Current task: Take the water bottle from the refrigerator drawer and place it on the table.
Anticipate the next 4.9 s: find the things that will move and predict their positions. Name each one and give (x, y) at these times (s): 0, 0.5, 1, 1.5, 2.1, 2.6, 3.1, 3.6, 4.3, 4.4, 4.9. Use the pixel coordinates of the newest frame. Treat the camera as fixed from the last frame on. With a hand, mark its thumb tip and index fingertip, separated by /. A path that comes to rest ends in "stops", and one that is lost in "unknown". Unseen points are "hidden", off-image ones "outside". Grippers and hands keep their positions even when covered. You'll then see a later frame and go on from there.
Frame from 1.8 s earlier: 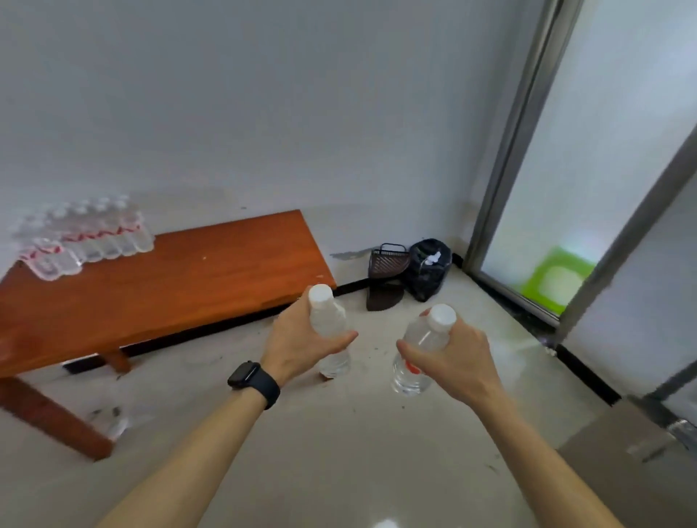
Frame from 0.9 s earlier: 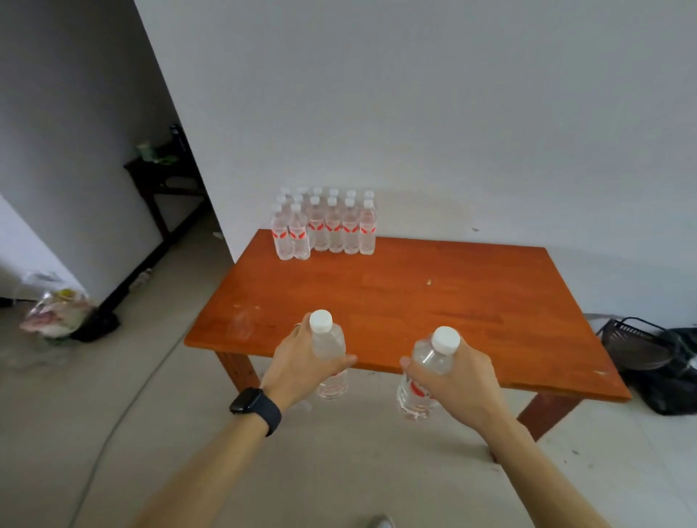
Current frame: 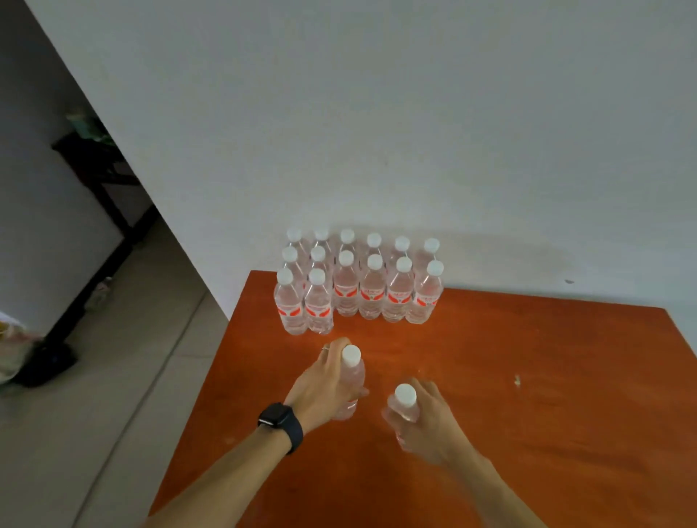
clear water bottle with white cap and red label: (348, 382) (349, 311) (347, 311) (346, 310) (342, 302) stops
clear water bottle with white cap and red label: (404, 415) (381, 320) (374, 313) (372, 312) (368, 307) stops
left hand: (369, 390)/(352, 347) (351, 312)/(343, 270) (344, 297)/(342, 271) (349, 294)/(346, 267) (512, 357)/(518, 345) unknown
right hand: (382, 411)/(393, 395) (362, 297)/(379, 288) (358, 294)/(382, 288) (355, 300)/(381, 283) (572, 403)/(576, 378) unknown

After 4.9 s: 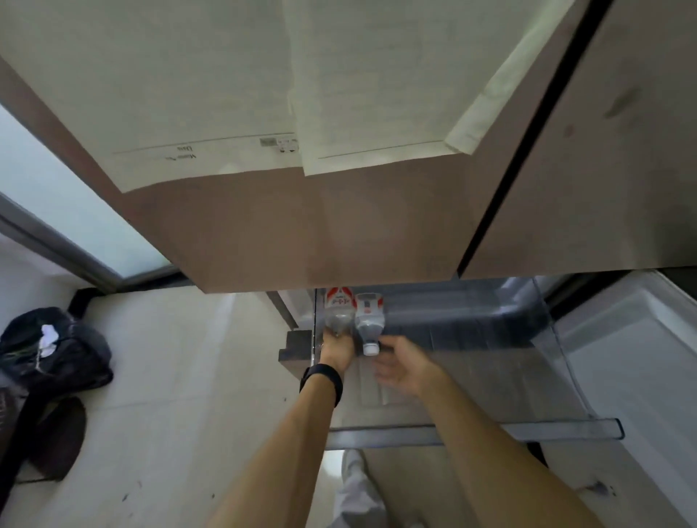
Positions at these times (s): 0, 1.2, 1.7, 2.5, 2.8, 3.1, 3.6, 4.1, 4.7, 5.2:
clear water bottle with white cap and red label: (340, 310) (371, 368) (376, 367) (379, 354) (343, 375) outside hidden hidden hidden hidden
clear water bottle with white cap and red label: (369, 318) (442, 371) (429, 362) (438, 362) (462, 384) (348, 454) outside hidden hidden hidden
left hand: (347, 328)/(339, 331) (378, 346)/(361, 329) (386, 361)/(370, 334) (404, 372)/(377, 334) (378, 382)/(338, 342) outside/(174, 479) unknown
right hand: (376, 342)/(371, 345) (464, 357)/(483, 366) (422, 351)/(452, 335) (418, 376)/(436, 354) (446, 394)/(463, 356) (314, 506)/(331, 433) unknown

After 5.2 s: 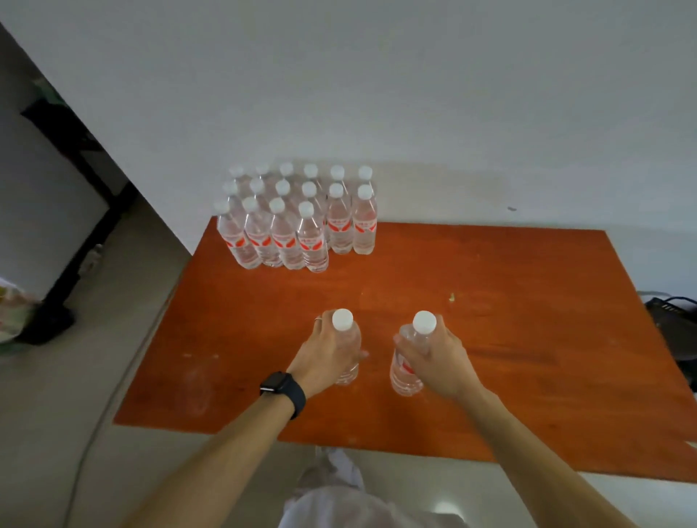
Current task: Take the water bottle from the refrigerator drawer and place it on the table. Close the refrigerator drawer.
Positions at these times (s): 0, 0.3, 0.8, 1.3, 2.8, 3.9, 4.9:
clear water bottle with white cap and red label: (345, 347) (337, 271) (333, 224) (334, 216) (327, 208) hidden hidden
clear water bottle with white cap and red label: (413, 354) (384, 298) (364, 237) (365, 243) hidden hidden hidden
left hand: (375, 355)/(350, 328) (351, 289)/(340, 260) (339, 230)/(336, 204) (340, 216)/(334, 208) (388, 215)/(396, 205) unknown
right hand: (397, 333)/(417, 327) (370, 283)/(388, 275) (350, 225)/(372, 217) (349, 259)/(382, 243) (414, 252)/(425, 237) unknown

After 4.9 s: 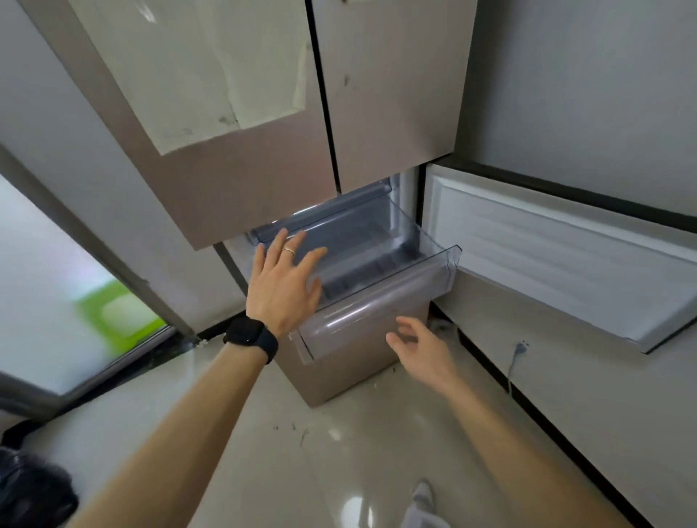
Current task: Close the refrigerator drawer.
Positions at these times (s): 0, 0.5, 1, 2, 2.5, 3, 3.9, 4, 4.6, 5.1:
clear plastic refrigerator drawer: (365, 272) (361, 268) (350, 259) (337, 232) (337, 256) (337, 256) (337, 256) (337, 256) hidden hidden
refrigerator compartment door with white lining: (561, 256) (561, 256) (561, 256) (561, 256) (553, 254) (563, 269) (368, 287) (352, 284) (339, 240) (337, 226)
left hand: (319, 282)/(321, 249) (304, 182)/(310, 150) (306, 183)/(309, 153) (308, 187)/(311, 155) (378, 163)/(388, 116) (389, 146)/(386, 105) (238, 220)/(239, 180) (221, 218)/(226, 180) (223, 216)/(228, 185) (223, 216)/(228, 186)
right hand: (388, 335)/(394, 320) (378, 278)/(407, 276) (362, 259)/(388, 260) (335, 222)/(354, 210) (466, 158)/(471, 151) (515, 185)/(531, 187) (342, 247)/(386, 237) (333, 243)/(365, 241) (296, 231)/(335, 236) (290, 230)/(326, 227)

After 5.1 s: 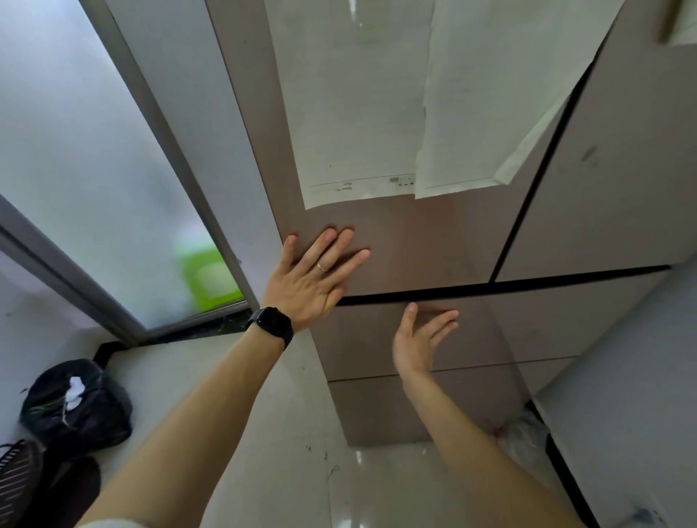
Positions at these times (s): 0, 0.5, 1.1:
refrigerator compartment door with white lining: (479, 329) (547, 348) (547, 348)
left hand: (342, 273)/(363, 245) (405, 207)/(414, 141) (402, 76)/outside
right hand: (410, 304)/(454, 309) (496, 223)/(489, 200) (489, 109)/(535, 12)

